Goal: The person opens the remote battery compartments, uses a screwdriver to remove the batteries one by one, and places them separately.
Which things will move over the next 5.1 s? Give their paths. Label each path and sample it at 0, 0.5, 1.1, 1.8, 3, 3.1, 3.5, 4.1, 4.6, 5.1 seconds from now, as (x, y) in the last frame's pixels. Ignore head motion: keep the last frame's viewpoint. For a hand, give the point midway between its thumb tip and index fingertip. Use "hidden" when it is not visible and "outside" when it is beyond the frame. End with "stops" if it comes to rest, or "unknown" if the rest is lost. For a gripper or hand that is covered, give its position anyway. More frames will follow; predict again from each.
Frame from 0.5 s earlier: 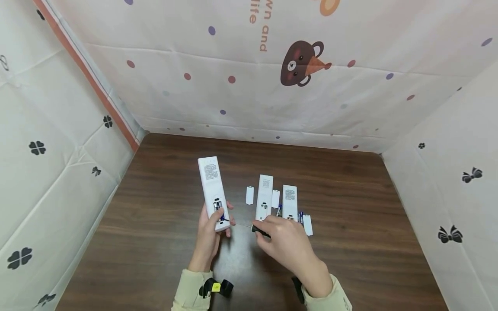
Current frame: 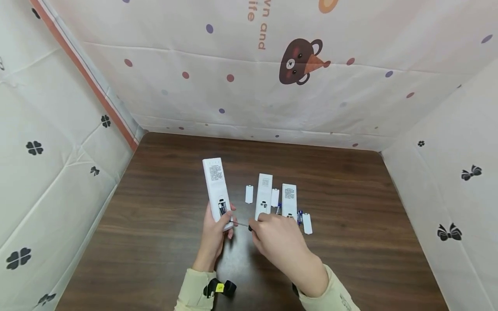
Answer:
long white remote control: (217, 193) (208, 193) (204, 194) (202, 196) (208, 196) (212, 197) (231, 191) (243, 188) (249, 187) (242, 186)
black and yellow screwdriver: (250, 227) (242, 230) (238, 231) (236, 232) (256, 223) (264, 219) (281, 213) (289, 217) stops
blue battery: hidden hidden hidden hidden (218, 214) (222, 215) hidden hidden hidden (251, 208)
dark blue battery: (222, 208) (212, 205) (208, 205) (206, 204) hidden hidden hidden hidden hidden hidden
left hand: (229, 207) (218, 205) (214, 204) (211, 203) (217, 204) (221, 205) (235, 201) (244, 196) stops
right hand: (256, 233) (244, 233) (240, 235) (237, 235) (259, 228) (266, 223) (283, 217) (291, 220) stops

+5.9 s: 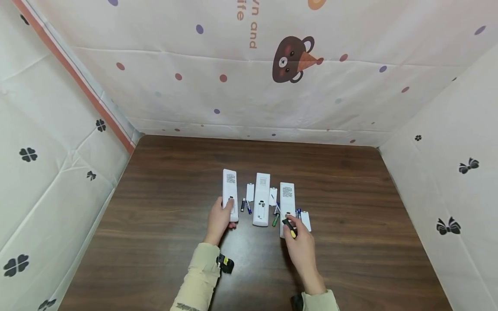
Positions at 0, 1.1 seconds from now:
black and yellow screwdriver: (285, 219) (319, 209)
right hand: (288, 223) (324, 213)

